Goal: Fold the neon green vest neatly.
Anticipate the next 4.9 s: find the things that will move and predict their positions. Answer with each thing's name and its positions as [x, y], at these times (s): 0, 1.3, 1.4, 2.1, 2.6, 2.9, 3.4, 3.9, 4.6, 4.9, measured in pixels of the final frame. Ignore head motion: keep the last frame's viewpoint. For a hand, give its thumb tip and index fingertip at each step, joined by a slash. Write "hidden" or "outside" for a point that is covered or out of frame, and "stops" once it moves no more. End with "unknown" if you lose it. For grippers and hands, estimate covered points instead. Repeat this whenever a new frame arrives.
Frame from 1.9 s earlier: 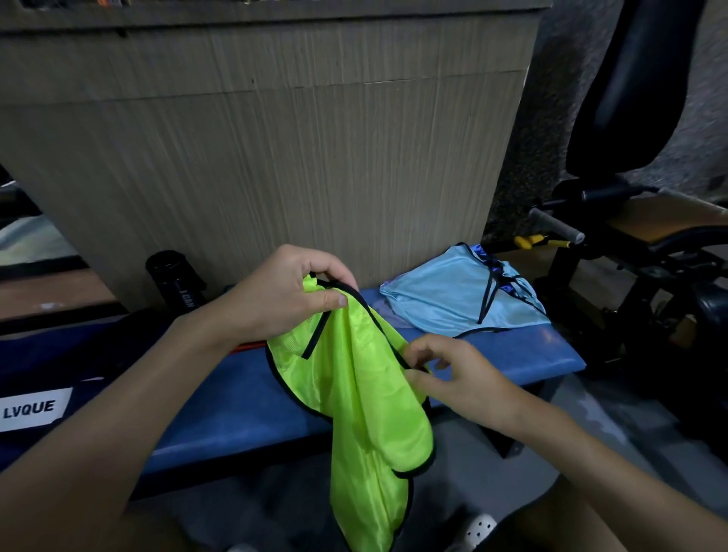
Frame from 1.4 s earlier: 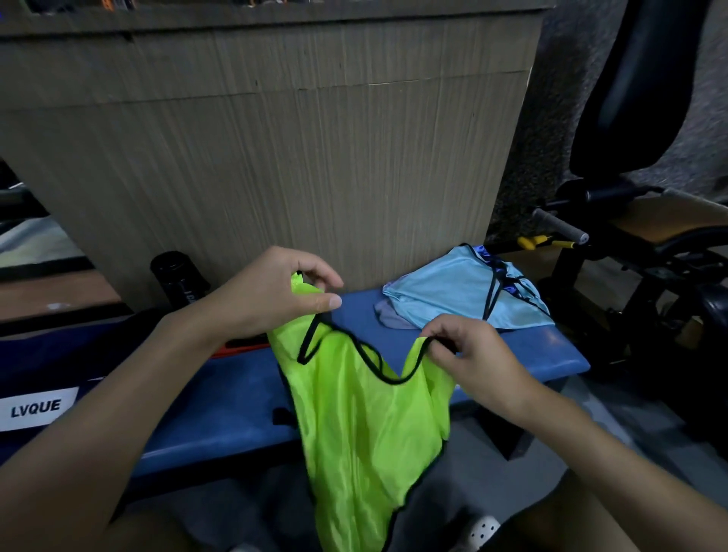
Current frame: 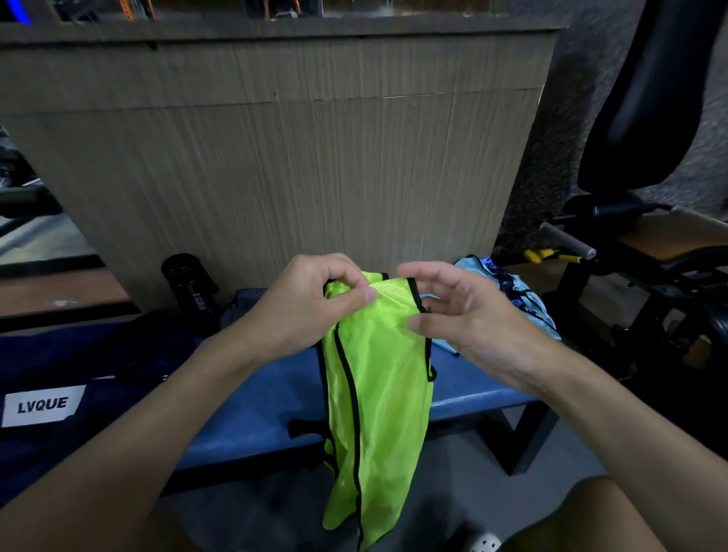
neon green vest with black trim: [379, 393] [424, 400] [425, 401] [389, 413] [392, 419] [410, 415] [429, 403] [359, 351] [410, 316] [403, 333]
left hand: [375, 294]/[372, 300] [381, 332]/[388, 300] [394, 342]/[390, 303] [380, 294]/[387, 286] [381, 298]/[359, 280] [390, 315]/[380, 262] [404, 350]/[413, 349] [341, 286]/[345, 281] [434, 270]/[436, 267] [436, 291]/[437, 284]
right hand: [405, 326]/[392, 278] [427, 275]/[436, 291] [428, 274]/[434, 291] [436, 288]/[432, 297] [387, 299]/[402, 301] [388, 283]/[392, 292] [437, 248]/[439, 256] [496, 235]/[492, 245] [521, 259]/[519, 265] [493, 291]/[510, 277]

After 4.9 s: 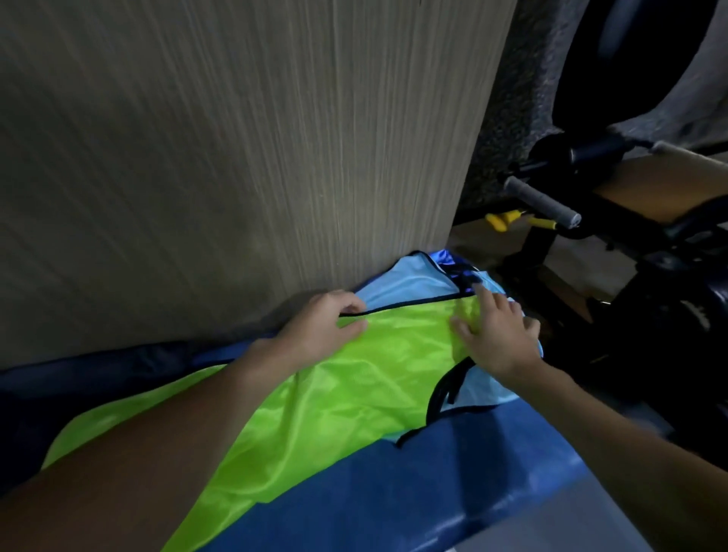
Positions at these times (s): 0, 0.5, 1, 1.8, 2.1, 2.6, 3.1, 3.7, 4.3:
neon green vest with black trim: [313, 404] [263, 438] [263, 433] [243, 445] [262, 436] [246, 450] [263, 442] [247, 446] [246, 452]
left hand: [363, 325]/[363, 311] [158, 436]/[172, 434] outside/[37, 528] [58, 546]/[71, 535] [86, 504]/[75, 477] [84, 531]/[110, 520] [104, 526]/[96, 495] [84, 514]/[99, 477] [99, 473]/[100, 475]
right hand: [454, 315]/[478, 284] [284, 400]/[288, 369] outside/[162, 528] [141, 497]/[118, 483] [179, 493]/[164, 484] [160, 495]/[136, 494] [211, 513]/[171, 520] [135, 541]/[133, 539] [121, 524]/[137, 512]

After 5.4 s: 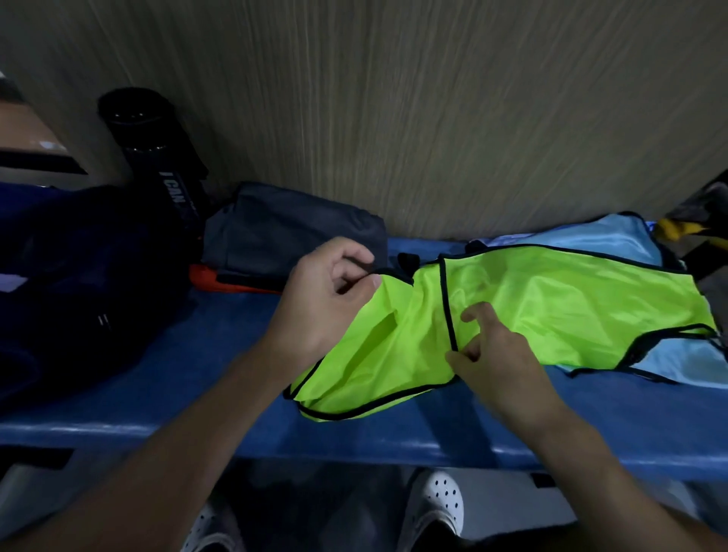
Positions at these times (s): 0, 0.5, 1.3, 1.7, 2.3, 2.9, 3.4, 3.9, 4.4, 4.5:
neon green vest with black trim: [512, 316] [516, 314] [516, 311] [510, 311] [517, 311] [508, 313] [505, 312] [504, 311] [503, 308] [499, 307]
left hand: [378, 280]/[373, 269] [371, 283]/[391, 280] [403, 314]/[405, 298] [358, 297]/[360, 298] [338, 297]/[336, 299] [323, 292]/[339, 278] [320, 288]/[334, 276] [344, 294]/[361, 291] [341, 268]/[361, 262] [346, 270]/[358, 260]
right hand: [450, 353]/[458, 320] [406, 314]/[411, 317] [403, 314]/[415, 304] [409, 317]/[416, 313] [421, 327]/[424, 324] [408, 318]/[408, 314] [399, 314]/[401, 312] [390, 309]/[382, 301] [389, 300]/[383, 293] [390, 285]/[383, 277]

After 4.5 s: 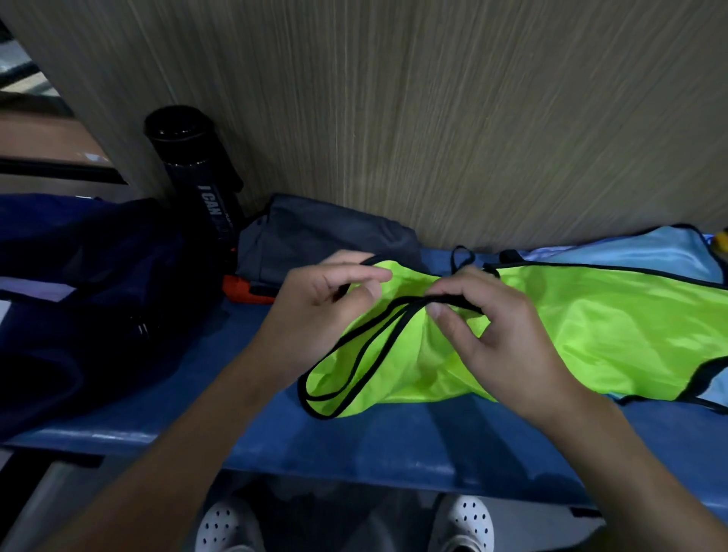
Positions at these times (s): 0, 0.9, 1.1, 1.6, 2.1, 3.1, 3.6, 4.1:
neon green vest with black trim: [552, 332] [498, 361] [488, 371] [488, 372] [491, 375] [479, 377] [524, 391] [520, 371]
left hand: [384, 288]/[397, 278] [293, 297]/[267, 324] [261, 316]/[254, 321] [343, 394]/[341, 336] [357, 377]/[360, 345] [418, 370]/[411, 335] [633, 304]/[623, 284] [687, 298]/[669, 276]
right hand: [430, 303]/[422, 295] [378, 308]/[372, 267] [376, 359]/[365, 327] [397, 430]/[401, 373] [432, 370]/[439, 346] [480, 381]/[476, 348] [658, 349]/[664, 334] [697, 328]/[721, 329]

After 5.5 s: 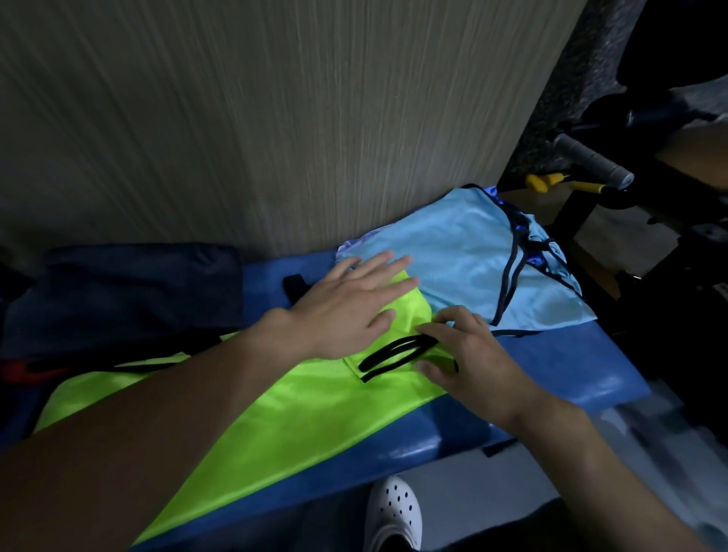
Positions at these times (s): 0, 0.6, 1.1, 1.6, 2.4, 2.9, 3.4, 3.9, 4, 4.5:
neon green vest with black trim: [284, 393] [288, 394] [266, 407] [255, 402] [177, 450] [166, 469] [252, 422] [265, 418] stops
left hand: [391, 310]/[416, 277] [389, 326]/[402, 286] [260, 345]/[269, 332] [15, 526]/outside outside outside [221, 494]/[201, 447] [244, 484]/[251, 427] [243, 492]/[255, 432] [314, 359]/[332, 306]
right hand: [415, 365]/[413, 329] [415, 371]/[416, 313] [325, 356]/[332, 318] [33, 440]/[19, 398] [4, 423]/outside [91, 390]/[73, 387] [252, 359]/[227, 356] [237, 400]/[226, 357] [238, 402]/[227, 358] [379, 348]/[398, 367]

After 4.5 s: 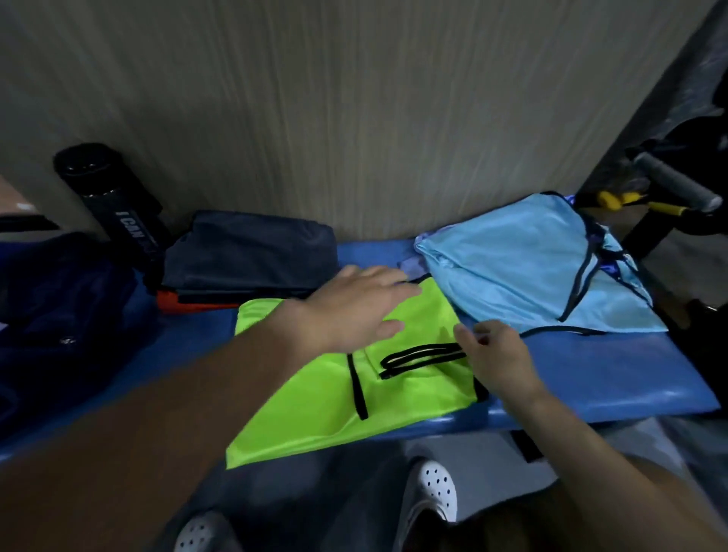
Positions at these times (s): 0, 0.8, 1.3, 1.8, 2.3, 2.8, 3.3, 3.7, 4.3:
neon green vest with black trim: [353, 370] [377, 349] [374, 345] [368, 345] [392, 364] [390, 368] [391, 374] [385, 379] [335, 340]
left hand: [406, 321]/[422, 281] [444, 261]/[443, 259] [368, 269]/[373, 270] [293, 343]/[308, 322] [341, 389]/[345, 369] [373, 350]/[371, 306] [376, 355]/[367, 289] [361, 368]/[368, 299] [292, 312]/[268, 245]
right hand: [455, 324]/[470, 344] [475, 299]/[486, 305] [419, 330]/[422, 319] [325, 399]/[341, 396] [412, 361]/[414, 340] [403, 370]/[421, 358] [420, 346]/[455, 288] [421, 354]/[436, 287] [374, 306]/[397, 246]

